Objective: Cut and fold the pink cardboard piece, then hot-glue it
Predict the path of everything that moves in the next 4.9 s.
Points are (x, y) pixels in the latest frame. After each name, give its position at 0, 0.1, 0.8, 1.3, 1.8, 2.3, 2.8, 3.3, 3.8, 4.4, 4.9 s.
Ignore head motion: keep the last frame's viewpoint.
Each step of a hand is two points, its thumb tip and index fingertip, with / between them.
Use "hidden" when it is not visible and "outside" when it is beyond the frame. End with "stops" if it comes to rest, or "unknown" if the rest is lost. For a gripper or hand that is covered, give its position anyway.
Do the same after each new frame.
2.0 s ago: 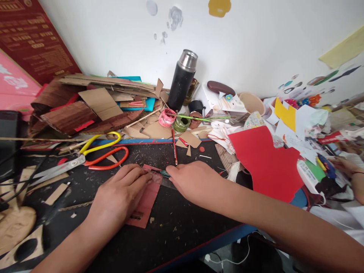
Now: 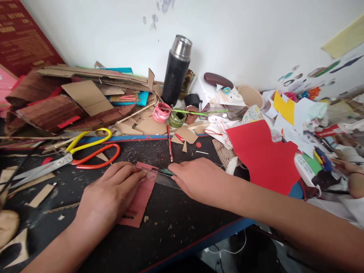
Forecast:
black and green utility knife: (167, 172) (168, 171) (161, 170) (159, 171) (160, 172) (162, 173) (165, 171) (162, 169) (159, 169) (157, 171) (161, 171)
right hand: (178, 176)/(177, 175) (178, 176)/(177, 175) (174, 174)/(171, 173) (173, 176)/(168, 174) (175, 177)/(170, 174) (176, 180)/(171, 175) (174, 175)/(174, 173) (170, 174)/(171, 173) (170, 172)/(168, 172) (169, 177)/(166, 174) (176, 178)/(169, 174)

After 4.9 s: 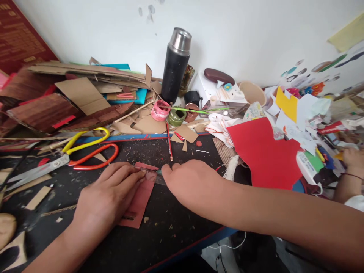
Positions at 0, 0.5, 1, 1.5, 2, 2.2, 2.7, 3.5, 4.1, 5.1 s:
right hand: (175, 178)/(169, 174) (176, 178)/(173, 176) (169, 175)/(172, 173) (169, 174)/(168, 173) (166, 174)/(164, 175) (169, 175)/(167, 174) (177, 179)/(172, 177) (172, 176)/(172, 175) (168, 173)/(166, 173) (174, 177)/(169, 176)

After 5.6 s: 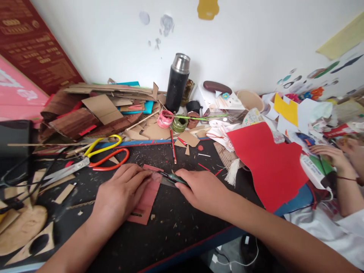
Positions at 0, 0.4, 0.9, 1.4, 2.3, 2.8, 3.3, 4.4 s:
pink cardboard piece: (146, 196) (144, 196) (143, 197) (145, 195) (165, 194) (168, 196) (166, 195) (164, 200)
black and green utility knife: (177, 179) (175, 178) (180, 175) (181, 173) (183, 173) (183, 173) (183, 173) (191, 176)
left hand: (149, 177)/(151, 175) (143, 177)/(147, 172) (133, 204)/(132, 171) (137, 215)/(145, 189) (158, 205)/(179, 192) (158, 202)/(175, 192) (150, 204)/(167, 197) (139, 187)/(154, 173)
right hand: (178, 185)/(177, 180) (175, 192)/(178, 178) (178, 184)/(182, 177) (178, 184)/(184, 177) (179, 183)/(184, 178) (179, 184)/(184, 177) (178, 184)/(184, 177) (184, 186)/(187, 181)

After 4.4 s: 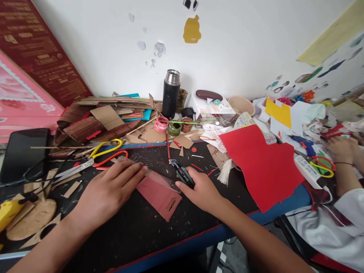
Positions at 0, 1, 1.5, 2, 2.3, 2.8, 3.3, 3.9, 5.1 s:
pink cardboard piece: (157, 194) (164, 195) (163, 195) (163, 195) (163, 195) (163, 194) (163, 195) (165, 195) (163, 184)
clear plastic ruler: (149, 174) (158, 194) (158, 195) (157, 195) (156, 195) (156, 194) (155, 193) (157, 192) (162, 184)
black and green utility knife: (184, 174) (178, 176) (177, 177) (172, 178) (170, 179) (171, 180) (167, 182) (169, 177) (170, 168)
left hand: (136, 182)/(149, 170) (140, 199)/(153, 186) (140, 199)/(156, 184) (140, 199)/(155, 186) (141, 198)/(154, 186) (141, 198)/(154, 186) (140, 198)/(153, 186) (148, 198)/(155, 185) (146, 189)/(158, 183)
right hand: (177, 183)/(181, 180) (172, 184)/(177, 182) (171, 185)/(176, 183) (170, 185)/(174, 186) (169, 188)/(170, 187) (169, 188)/(170, 185) (168, 190)/(169, 182) (168, 184)/(167, 177) (167, 173)/(166, 168)

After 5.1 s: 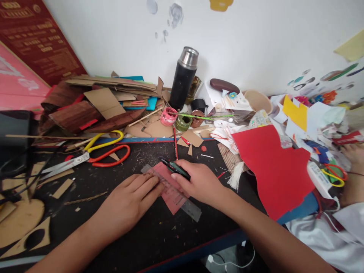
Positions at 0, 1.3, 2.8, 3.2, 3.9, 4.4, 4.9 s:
black and green utility knife: (177, 169) (171, 161) (173, 148) stops
right hand: (174, 175)/(172, 168) (168, 166)/(167, 161) (169, 154)/(168, 155) (169, 156)/(168, 155) (169, 153)/(168, 154) stops

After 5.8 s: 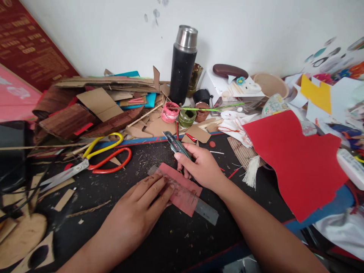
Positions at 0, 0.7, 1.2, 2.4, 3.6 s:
black and green utility knife: (177, 146) (178, 146) (177, 158) (176, 175) (175, 177)
right hand: (175, 154)/(173, 155) (175, 154)/(173, 154) (179, 164)/(178, 169) (182, 184)/(183, 178) (189, 191)/(184, 181)

